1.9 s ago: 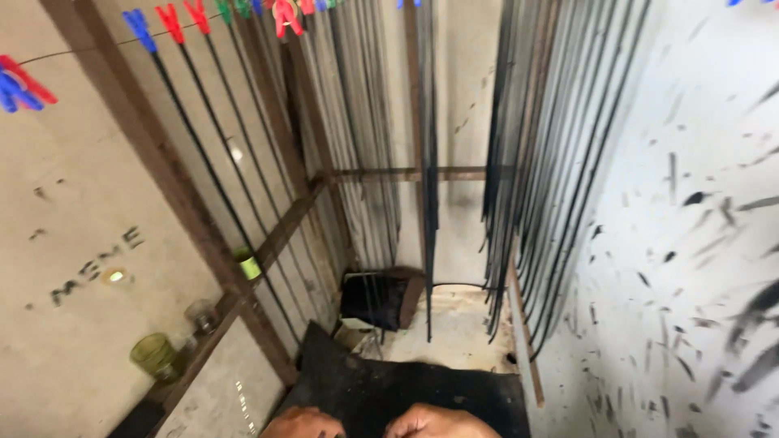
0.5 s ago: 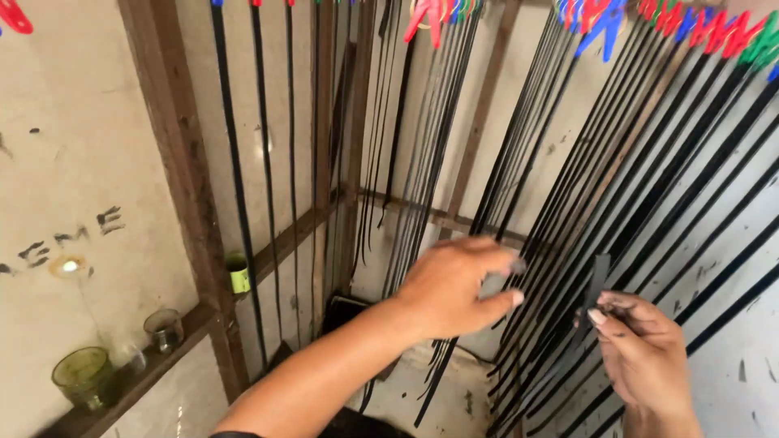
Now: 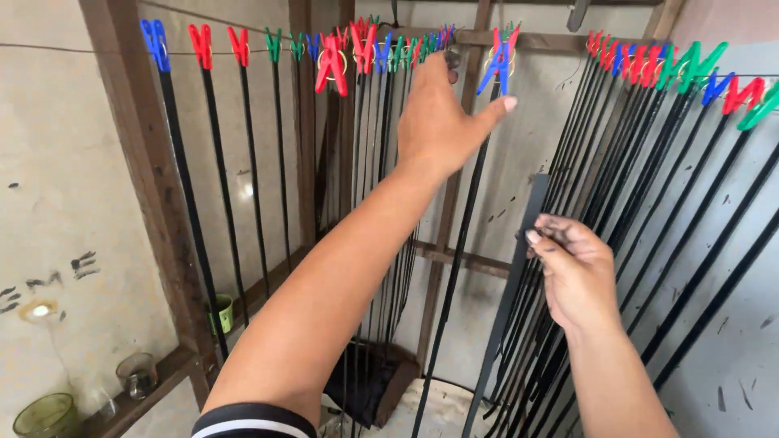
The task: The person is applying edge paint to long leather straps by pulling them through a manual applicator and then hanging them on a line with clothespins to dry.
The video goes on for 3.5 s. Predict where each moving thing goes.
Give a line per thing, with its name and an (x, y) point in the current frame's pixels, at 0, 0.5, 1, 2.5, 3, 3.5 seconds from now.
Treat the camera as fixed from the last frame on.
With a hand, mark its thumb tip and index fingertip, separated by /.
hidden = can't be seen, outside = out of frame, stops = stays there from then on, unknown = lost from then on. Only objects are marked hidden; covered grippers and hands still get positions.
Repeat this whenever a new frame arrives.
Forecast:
long black leather strap: (505, 310) (505, 262) (505, 246) (491, 226) (468, 234) (450, 242)
blue clothespin: (498, 66) (498, 66) (496, 60) (512, 54) (504, 53) (500, 52)
left hand: (509, 105)/(456, 70) (516, 89)/(479, 72) (469, 78)/(482, 36) (511, 27)/(495, 44) (512, 27)/(504, 48) (504, 24)/(510, 33)
right hand: (533, 237)/(538, 221) (531, 182)/(536, 168) (531, 153)/(536, 132) (515, 138)/(513, 122) (489, 209)/(480, 196) (463, 280)/(454, 268)

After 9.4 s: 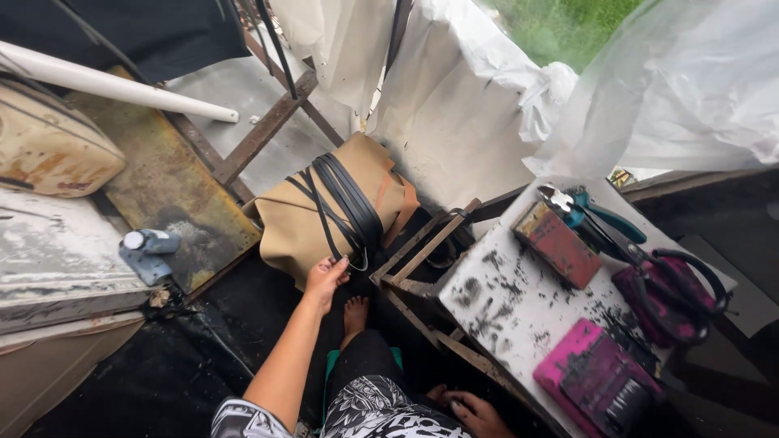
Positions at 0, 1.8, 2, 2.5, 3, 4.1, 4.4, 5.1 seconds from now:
long black leather strap: (326, 229) outside outside outside outside (645, 412) (671, 437) outside
left hand: (346, 258)/(341, 263) (557, 424)/(568, 414) outside outside (520, 335)/(537, 334) (548, 318)/(555, 320) (585, 354)/(589, 359) (643, 414)/(645, 421)
right hand: (454, 404)/(444, 396) outside outside outside outside outside outside outside

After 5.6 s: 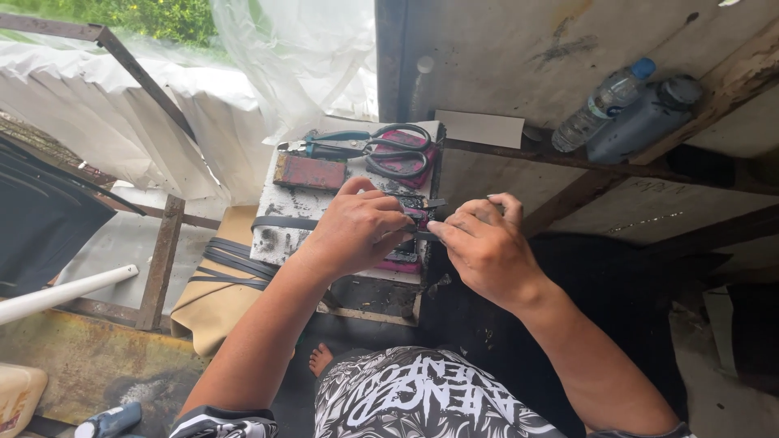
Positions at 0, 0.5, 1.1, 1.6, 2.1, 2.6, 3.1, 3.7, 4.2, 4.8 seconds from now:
long black leather strap: (420, 235) (356, 221) (360, 222) (422, 231) (458, 245) (443, 245) (350, 219) (388, 226) (449, 237) (459, 241)
left hand: (404, 233)/(399, 232) (320, 220)/(320, 210) (317, 217)/(314, 213) (371, 222)/(366, 222) (414, 234)/(406, 229) (422, 237)/(415, 229) (295, 218)/(296, 207) (332, 219)/(331, 217) (387, 231)/(384, 230) (418, 224)/(412, 220)
right hand: (451, 238)/(437, 232) (429, 228)/(417, 227) (430, 231)/(418, 231) (490, 244)/(478, 243) (527, 254)/(514, 249) (475, 245)/(459, 240) (432, 228)/(415, 223) (469, 237)/(451, 234) (533, 252)/(514, 250) (530, 246)/(513, 240)

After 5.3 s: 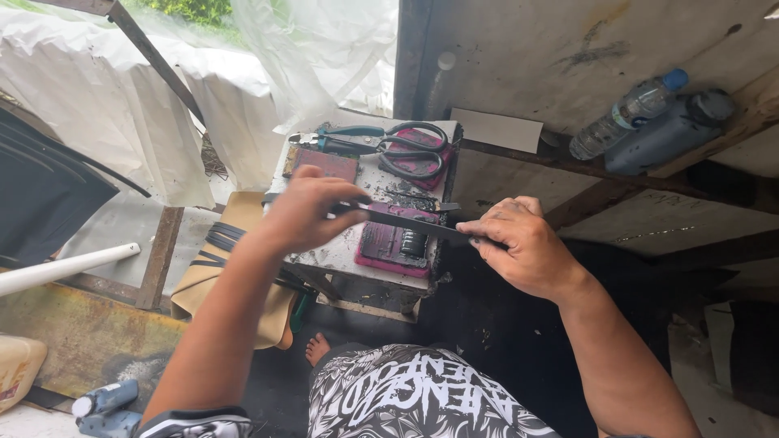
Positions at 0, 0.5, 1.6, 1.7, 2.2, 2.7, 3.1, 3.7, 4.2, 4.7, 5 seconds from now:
long black leather strap: (414, 225) (368, 219) (480, 240) (481, 244) (489, 238) (416, 226) (373, 219) (410, 229) (468, 243) (494, 250) (503, 240)
left hand: (367, 218)/(368, 204) (312, 208)/(309, 202) (419, 227)/(412, 222) (425, 230)/(417, 220) (457, 222)/(441, 222) (355, 217)/(356, 205) (307, 211)/(306, 203) (340, 215)/(340, 212) (393, 229)/(391, 228) (437, 221)/(421, 222) (459, 213)/(443, 219)
right hand: (477, 239)/(463, 231) (453, 233)/(436, 231) (560, 261)/(550, 254) (561, 267)/(550, 254) (552, 249)/(525, 240) (499, 240)/(481, 233) (464, 234)/(446, 230) (495, 243)/(479, 241) (554, 261)/(539, 257) (576, 268)/(560, 265) (569, 252)/(546, 250)

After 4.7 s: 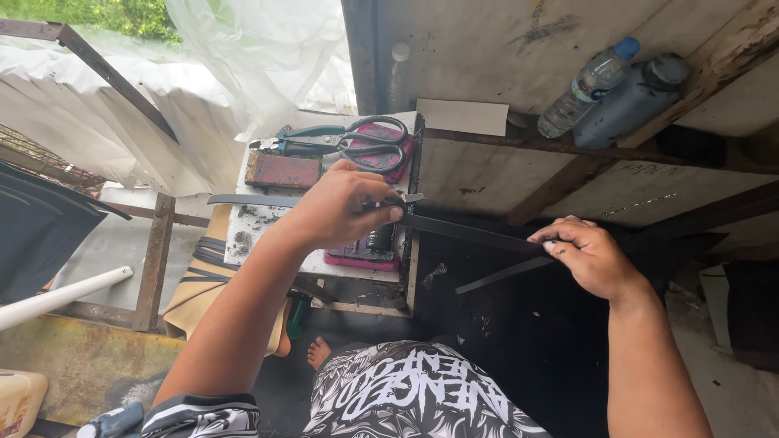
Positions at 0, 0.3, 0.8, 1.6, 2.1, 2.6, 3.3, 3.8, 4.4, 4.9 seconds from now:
long black leather strap: (465, 234) (470, 222) (417, 219) (388, 221) (450, 231) (476, 230) (472, 215) (388, 208) (368, 219) (424, 227)
left hand: (402, 209)/(387, 212) (420, 200)/(407, 207) (356, 211)/(357, 199) (302, 212)/(298, 209) (362, 221)/(357, 221) (393, 206)/(388, 202) (404, 194)/(402, 188) (282, 203)/(283, 186) (262, 209)/(259, 205) (318, 213)/(314, 212)
right hand: (550, 244)/(535, 242) (539, 227)/(517, 228) (475, 223)/(462, 219) (454, 228)/(438, 226) (516, 237)/(504, 237) (543, 238)/(533, 233) (512, 216)/(488, 210) (464, 219)/(454, 214) (448, 223)/(436, 224) (504, 234)/(494, 235)

